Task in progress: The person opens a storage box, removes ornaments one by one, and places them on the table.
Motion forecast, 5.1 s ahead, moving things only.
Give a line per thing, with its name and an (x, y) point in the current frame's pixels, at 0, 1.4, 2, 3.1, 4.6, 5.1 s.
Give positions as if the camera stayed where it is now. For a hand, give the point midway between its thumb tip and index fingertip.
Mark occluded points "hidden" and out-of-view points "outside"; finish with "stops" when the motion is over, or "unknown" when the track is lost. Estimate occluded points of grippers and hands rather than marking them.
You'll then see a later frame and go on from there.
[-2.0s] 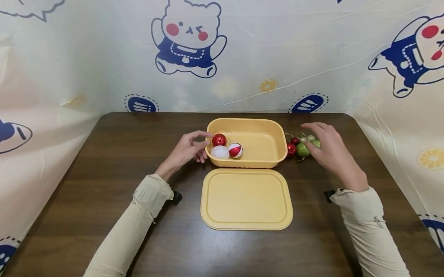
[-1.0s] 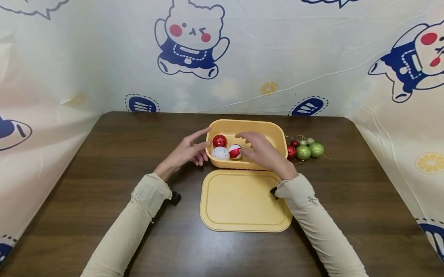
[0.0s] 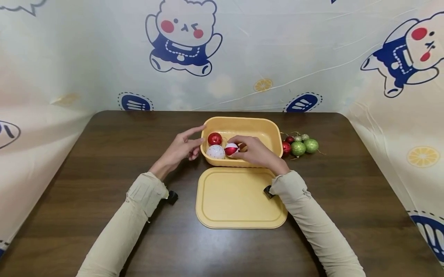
red and white striped ball ornament: (232, 150) (232, 149) (232, 147) (244, 137) (292, 133) (301, 137)
right hand: (222, 150) (223, 150) (224, 148) (236, 138) (284, 134) (293, 137)

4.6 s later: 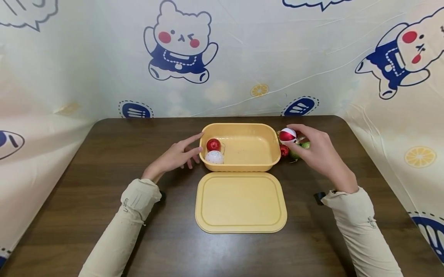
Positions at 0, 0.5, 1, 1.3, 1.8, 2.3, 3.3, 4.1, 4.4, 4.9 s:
red and white striped ball ornament: (288, 136) (296, 140) (292, 159) (288, 163) (283, 163) stops
right hand: (280, 137) (289, 141) (285, 160) (282, 164) (282, 162) (282, 155) (249, 147) (222, 153) (212, 153) (205, 157)

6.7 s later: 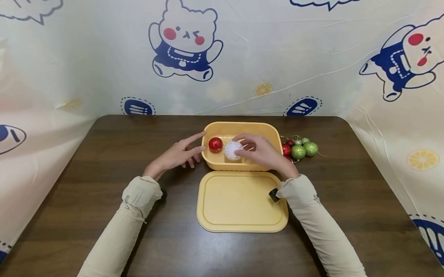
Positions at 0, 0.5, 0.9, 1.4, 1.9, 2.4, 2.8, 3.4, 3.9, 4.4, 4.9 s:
white glitter ball ornament: (234, 151) (249, 152) (262, 152) (283, 146) (304, 150) (306, 162) stops
right hand: (227, 148) (243, 149) (256, 150) (278, 144) (298, 148) (299, 160) (300, 162) (298, 162) (299, 161) (294, 151) (262, 142)

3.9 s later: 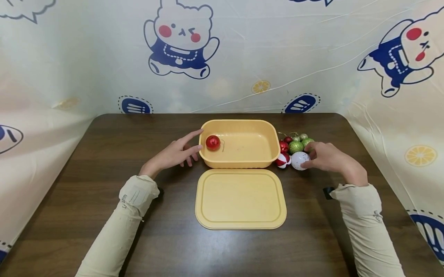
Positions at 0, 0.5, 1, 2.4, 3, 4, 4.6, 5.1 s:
shiny red ball ornament: (213, 142) (213, 142) (213, 142) (213, 142) (211, 152) (216, 144) (220, 137) (233, 127)
right hand: (297, 159) (291, 148) (259, 139) (209, 141) (206, 151) (207, 142) (211, 136) (225, 124)

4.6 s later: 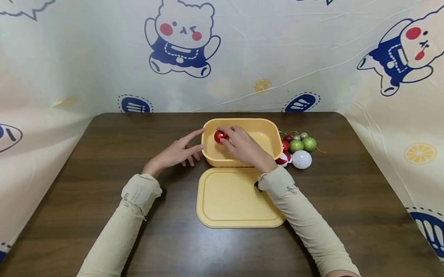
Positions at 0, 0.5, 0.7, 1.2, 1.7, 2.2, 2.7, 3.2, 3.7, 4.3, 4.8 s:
shiny red ball ornament: (221, 136) (235, 126) (243, 124) (254, 131) (266, 136) (284, 138) (301, 139) (313, 137) (318, 140) (314, 151) (312, 154)
right hand: (213, 135) (226, 123) (234, 121) (245, 129) (259, 136) (281, 139) (299, 140) (310, 138) (316, 140) (312, 150) (309, 151)

